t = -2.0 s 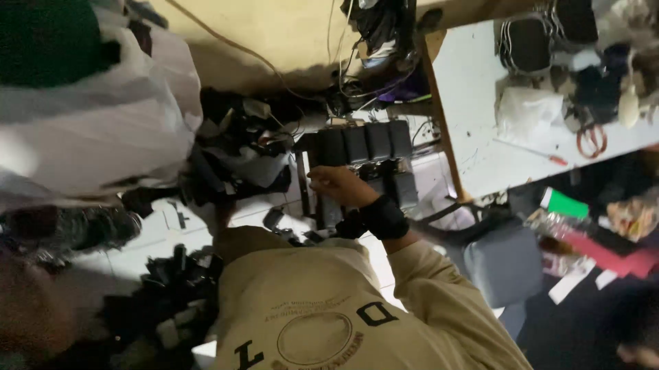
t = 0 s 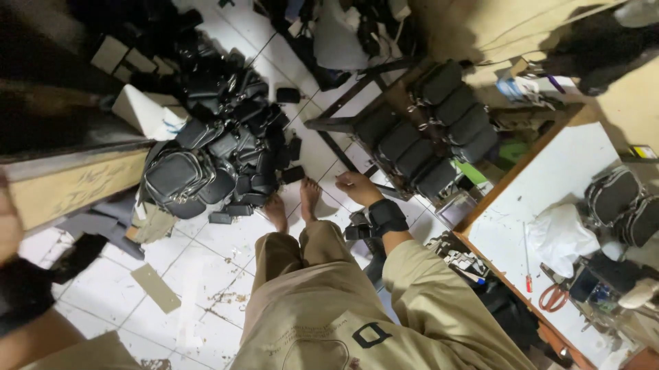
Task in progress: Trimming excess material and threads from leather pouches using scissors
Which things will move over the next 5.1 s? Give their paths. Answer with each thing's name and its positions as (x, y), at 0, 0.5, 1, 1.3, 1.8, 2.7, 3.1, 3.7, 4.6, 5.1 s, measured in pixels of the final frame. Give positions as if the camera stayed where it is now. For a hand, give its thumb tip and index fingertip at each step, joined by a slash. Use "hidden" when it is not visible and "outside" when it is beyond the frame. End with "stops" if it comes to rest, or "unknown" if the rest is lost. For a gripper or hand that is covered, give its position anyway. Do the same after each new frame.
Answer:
thick stack of black pouch panels: (173, 177) (173, 177) (173, 177) (173, 177) (173, 177) (173, 177) (173, 177) (184, 157) (195, 158) (247, 181)
small stack of black pouch panels: hidden hidden hidden hidden hidden hidden hidden (159, 188) (169, 198) (184, 197)
right hand: (336, 180)/(336, 178) (357, 183)/(357, 179) (362, 189)/(362, 185) (349, 187)/(347, 181) (349, 180)/(348, 174) (273, 188)/(276, 185) (226, 179)/(235, 173) (186, 159)/(209, 146) (205, 158)/(210, 154) (265, 176)/(263, 174)

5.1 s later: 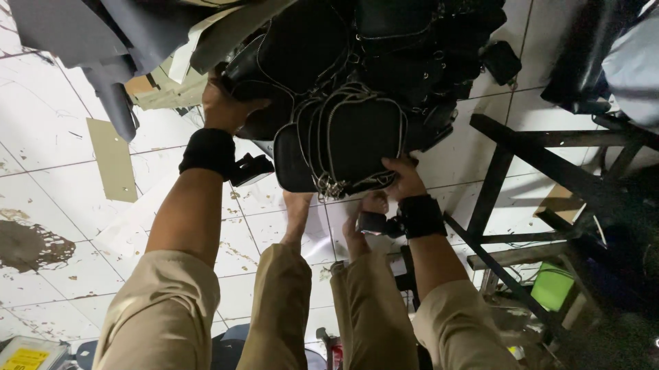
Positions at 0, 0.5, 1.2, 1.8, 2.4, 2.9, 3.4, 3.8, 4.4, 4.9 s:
thick stack of black pouch panels: (350, 141) (405, 177) outside outside outside outside outside hidden hidden hidden
small stack of black pouch panels: (255, 98) (237, 108) hidden hidden hidden outside outside outside outside outside
left hand: (268, 101)/(228, 68) (242, 102)/(220, 103) unknown
right hand: (384, 160)/(380, 152) (432, 201)/(430, 179) outside outside outside outside outside outside outside outside

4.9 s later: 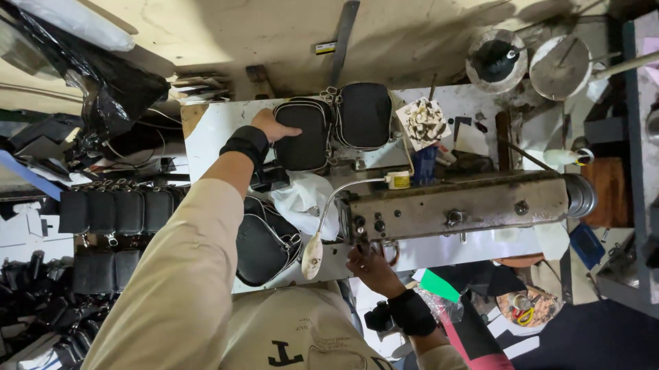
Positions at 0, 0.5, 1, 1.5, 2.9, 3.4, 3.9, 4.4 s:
red-handled scissors: (386, 252) (386, 252) (386, 252) (386, 252) (341, 196) (353, 235) outside (202, 366)
stack of black zippered pouch panels: (303, 136) (298, 131) (184, 219) (171, 236) outside stops
black pouch panel with white lining: hidden hidden hidden hidden (160, 159) (194, 210) (207, 235) (201, 253)
left hand: (306, 133)/(277, 117) (297, 124)/(265, 96) (204, 190)/(183, 164) (199, 175)/(174, 156) (166, 202)/(163, 200) (127, 212)/(137, 209) (133, 229)/(141, 228) (137, 250)/(144, 247)
right hand: (349, 263)/(351, 259) (341, 264)/(342, 253) (328, 265)/(322, 256) (285, 233)/(283, 215) (355, 188)/(359, 166) (360, 233)/(365, 209) (267, 306)/(241, 290) (253, 300)/(230, 282)

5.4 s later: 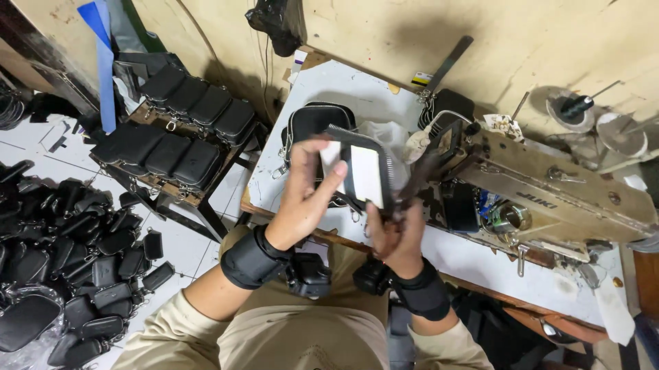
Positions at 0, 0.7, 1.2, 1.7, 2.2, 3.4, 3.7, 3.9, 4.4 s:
red-handled scissors: (407, 195) (396, 236) (379, 222) (382, 224) stops
black pouch panel with white lining: (358, 170) (348, 182) (351, 184) (353, 185) (353, 186) (352, 188) (355, 191) (355, 194) (322, 161)
left hand: (340, 166)/(326, 148) (332, 172)/(329, 156) (336, 175)/(334, 160) (339, 176)/(337, 161) (341, 176)/(340, 163) (342, 178)/(341, 164) (342, 179)/(341, 166) (343, 184)/(342, 169) (304, 143)/(303, 128)
right hand: (369, 209)/(384, 201) (382, 247)/(379, 226) (385, 236)/(361, 233) (385, 237)/(363, 232) (382, 240)/(359, 235) (388, 241)/(361, 234) (383, 244)/(361, 235) (379, 242)/(363, 234) (377, 244)/(368, 236)

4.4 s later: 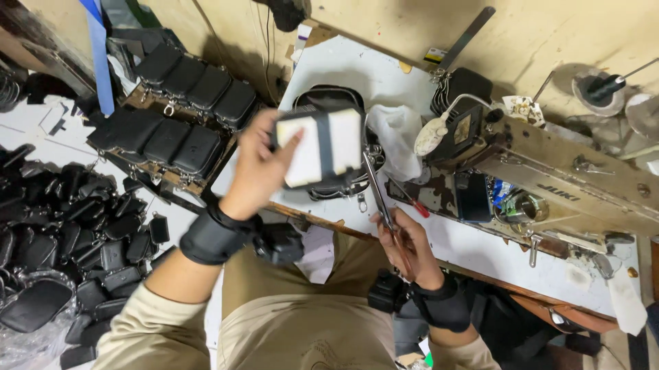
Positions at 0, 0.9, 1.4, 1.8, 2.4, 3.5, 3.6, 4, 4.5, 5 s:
red-handled scissors: (385, 214) (401, 217) (403, 209) (406, 206) (411, 193) (451, 183) (435, 208) (391, 216) (387, 209) (410, 207)
black pouch panel with white lining: (319, 147) (293, 37) (330, 69) stops
black pouch panel with white lining: (329, 103) (329, 103) (332, 105) (336, 112) (333, 123) (371, 182) (370, 180) (384, 180) (376, 177) (362, 176)
left hand: (297, 131)/(295, 115) (282, 19)/(264, 2) (318, 119)/(306, 92) (320, 120)/(305, 91) (311, 103)/(305, 95) (337, 154)/(346, 155) (339, 153)/(347, 154) (346, 155)/(358, 157) (340, 151)/(350, 156) (334, 138)/(322, 136)
right hand: (381, 229)/(372, 221) (398, 228)/(391, 227) (399, 216)/(390, 215) (402, 211)/(392, 209) (402, 199)/(397, 191) (427, 184)/(443, 173) (421, 210)/(419, 202) (402, 228)/(372, 227) (375, 228)/(377, 214) (378, 204)/(393, 186)

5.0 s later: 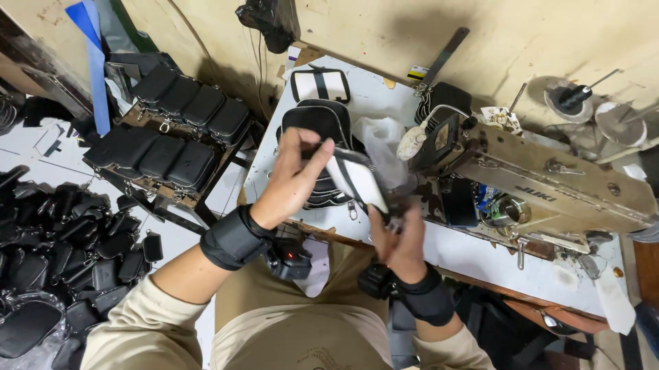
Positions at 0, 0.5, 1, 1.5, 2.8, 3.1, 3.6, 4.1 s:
red-handled scissors: (397, 214) (391, 232) (372, 222) (371, 226) (389, 220) (388, 230) (401, 235) (397, 236)
black pouch panel with white lining: (352, 177) (348, 177) (347, 185) (348, 186) (325, 142) (272, 55) (277, 45) (308, 80)
left hand: (327, 142)/(315, 140) (327, 160)/(331, 155) (334, 155)/(338, 147) (335, 153)/(339, 151) (290, 107)/(299, 109) (251, 17)/(244, 28) (260, 7)/(257, 21) (285, 58)/(280, 48)
right hand: (366, 209)/(381, 192) (383, 231)/(371, 227) (375, 233)/(353, 234) (381, 239)/(352, 239) (386, 235)/(368, 230) (384, 241)/(375, 239) (399, 242)/(392, 245) (392, 244)/(386, 246)

